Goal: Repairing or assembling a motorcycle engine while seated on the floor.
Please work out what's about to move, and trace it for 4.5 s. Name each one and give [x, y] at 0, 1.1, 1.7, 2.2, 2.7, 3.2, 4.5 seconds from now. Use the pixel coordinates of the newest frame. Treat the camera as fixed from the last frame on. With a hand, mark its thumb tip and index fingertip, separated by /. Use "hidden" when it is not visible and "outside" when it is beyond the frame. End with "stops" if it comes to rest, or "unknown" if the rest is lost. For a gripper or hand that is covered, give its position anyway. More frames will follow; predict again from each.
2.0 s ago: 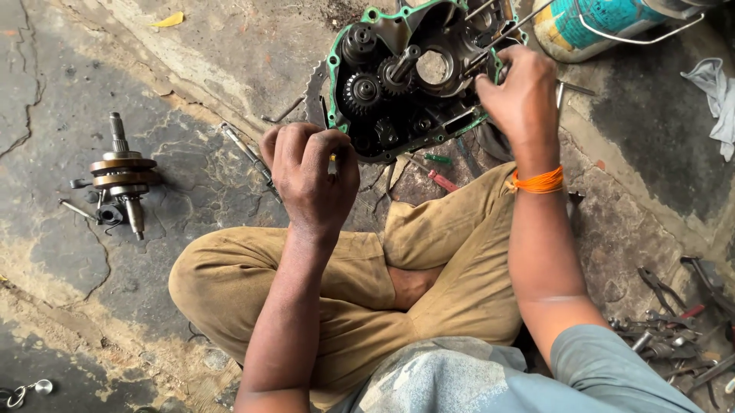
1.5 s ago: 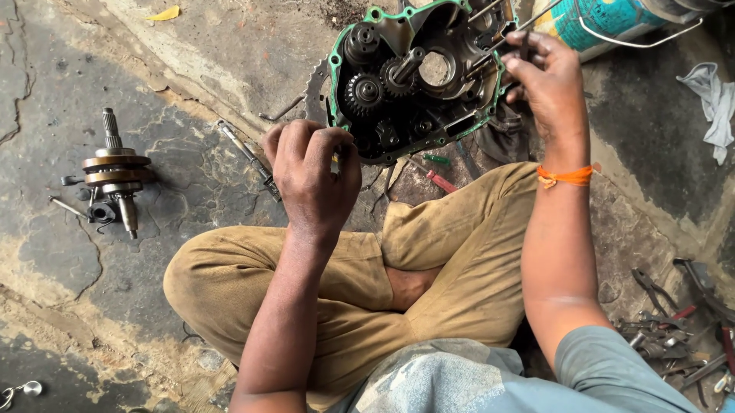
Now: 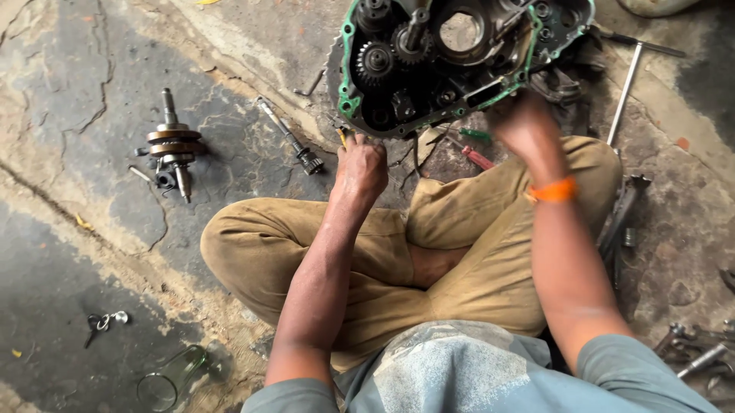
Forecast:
yellow-handled pliers: [342, 134] [310, 138] stops
small dark metal engine part: hidden [434, 135] [415, 120] [417, 122] [408, 166] [397, 130] [383, 128]
left hand: [378, 163]/[375, 154] [428, 144]/[417, 162] [400, 134]/[392, 103] [407, 134]/[407, 113] [367, 143]/[367, 137] [378, 149]/[363, 143] [375, 140]/[378, 136]
right hand: [493, 106]/[501, 100] [445, 126]/[448, 117] [429, 135]/[423, 96] [426, 125]/[425, 116] [409, 169]/[409, 157] [416, 137]/[415, 118] [394, 139]/[388, 118]

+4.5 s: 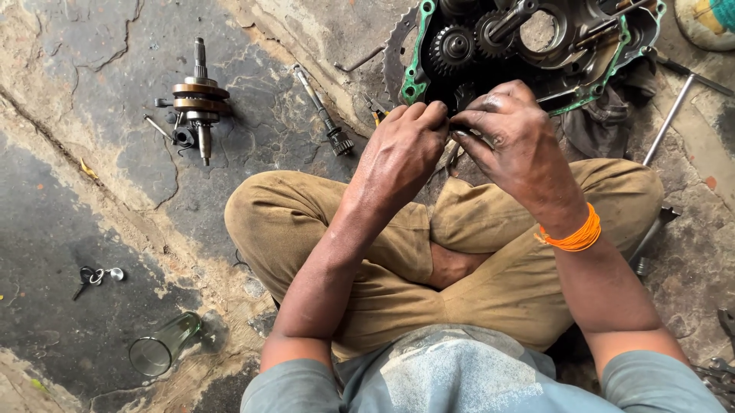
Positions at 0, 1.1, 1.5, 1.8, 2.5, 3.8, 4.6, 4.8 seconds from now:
crankcase half with gears and green gasket: [511, 48] [511, 48] [511, 48] [511, 48] [513, 43] [518, 42] [538, 50] [538, 50]
small dark metal engine part: [449, 124] [455, 147] [438, 157] [451, 155] hidden hidden hidden hidden
left hand: [438, 135]/[440, 131] [444, 138]/[443, 125] [390, 85]/[384, 85] [388, 120]/[388, 121] [409, 125]/[392, 109] [395, 117]/[388, 100] [417, 154]/[406, 139] [419, 156]/[395, 116]
right hand: [458, 138]/[458, 115] [444, 166]/[445, 155] [436, 167]/[439, 153] [445, 156]/[451, 142] [400, 89]/[422, 80] [438, 93]/[421, 80] [451, 170]/[448, 151] [496, 153]/[503, 146]

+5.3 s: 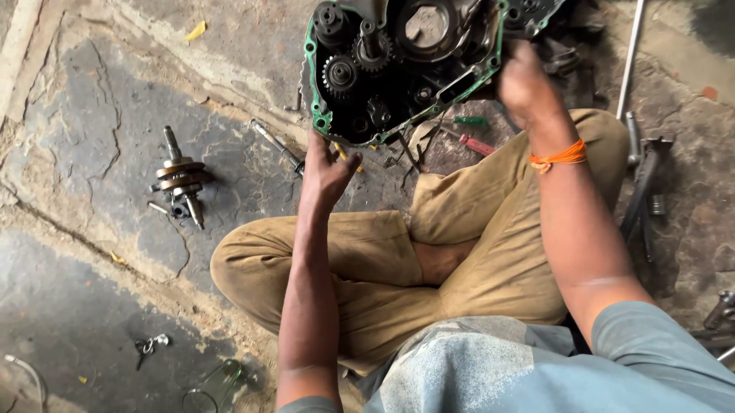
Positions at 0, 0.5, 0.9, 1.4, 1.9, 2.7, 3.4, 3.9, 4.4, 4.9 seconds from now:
crankcase half with gears and green gasket: [400, 60] [392, 45] [380, 33] stops
grey-brown rag: [568, 71] [568, 71] [568, 71] [591, 47] outside [490, 215] [585, 158] [487, 265] [606, 116] [441, 207]
left hand: [359, 156]/[324, 111] [335, 141]/[317, 103] [350, 167]/[320, 126] [352, 165]/[328, 127] [355, 162]/[335, 127] [482, 135]/outside outside/[609, 171] [552, 374]/[539, 139] [560, 269]/[602, 178] [460, 204]/[426, 168]
right hand: [501, 64]/[484, 44] [475, 65]/[466, 51] [550, 60]/[568, 25] [619, 39]/[624, 37] outside [488, 223]/[486, 160] [498, 151]/[484, 113] [471, 120]/[454, 93] [504, 171]/[472, 129] [452, 229]/[434, 182]

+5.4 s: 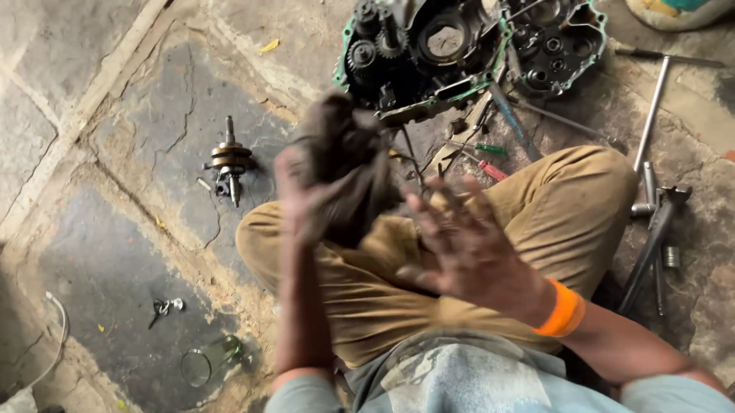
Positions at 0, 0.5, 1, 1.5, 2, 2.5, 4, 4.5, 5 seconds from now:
grey-brown rag: [345, 166] [420, 207] [408, 211] [522, 233] [531, 197] [452, 210] [472, 242] [435, 243] [554, 193]
left hand: [370, 179]/[360, 159] [417, 210]/[411, 194] [414, 221]/[406, 175] [514, 255]/[516, 189] [489, 210]/[515, 173] [481, 258]/[488, 217] unknown
right hand: [397, 268]/[412, 191] [437, 182]/[418, 166] [597, 157]/[509, 101] [558, 145]/[498, 79] [503, 120]/[461, 94] [604, 134]/[508, 62] [473, 316]/[452, 264] [432, 272]/[425, 251] outside

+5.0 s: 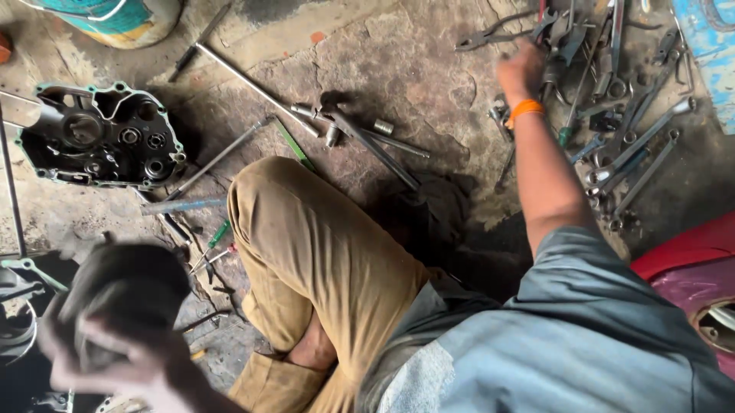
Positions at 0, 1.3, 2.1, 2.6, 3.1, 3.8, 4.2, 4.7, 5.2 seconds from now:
silver open-end wrench: hidden [222, 168] [82, 314] [89, 338] [79, 338] [50, 301] [73, 330] [66, 325] [41, 342]
left hand: [98, 314]/[48, 317] outside outside outside outside outside outside outside outside
right hand: [500, 57]/[518, 42] [256, 181]/[259, 184] [144, 354]/[148, 345] [134, 357]/[138, 349] [116, 343]/[121, 336] [113, 339]/[120, 335] [110, 339]/[118, 331] [98, 327]/[106, 317] [81, 342]/[80, 335]

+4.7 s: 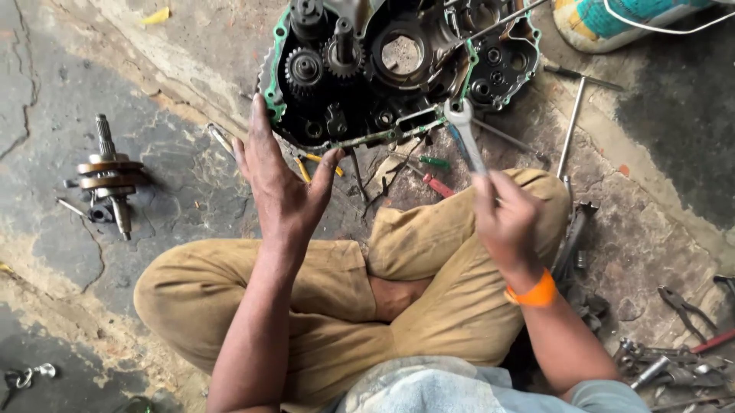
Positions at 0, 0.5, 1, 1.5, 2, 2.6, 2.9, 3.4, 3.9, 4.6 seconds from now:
crankcase half with gears and green gasket: [367, 71] [367, 71] [367, 68] [370, 67] [372, 68] [371, 61] [372, 58] [367, 62] [367, 58] [363, 54]
silver open-end wrench: [471, 147] [465, 137] [457, 146] [465, 149] [470, 146] [583, 117] [559, 121] [530, 96] [504, 62] [537, 81]
left hand: [337, 155]/[253, 97] [338, 155]/[254, 97] [336, 152]/[253, 94] [337, 150]/[254, 93] [339, 149]/[256, 92] [340, 151]/[257, 93] [337, 150]/[257, 92] [332, 153]/[256, 93] [330, 150]/[252, 83] [312, 137]/[239, 51]
right hand: [496, 181]/[489, 177] [490, 176]/[482, 167] [491, 182]/[482, 176] [492, 186]/[482, 182] [494, 182]/[486, 176] [555, 161]/[548, 151] [536, 157]/[538, 144] [532, 112]/[535, 99] [541, 85]/[544, 73] [544, 98]/[544, 85]

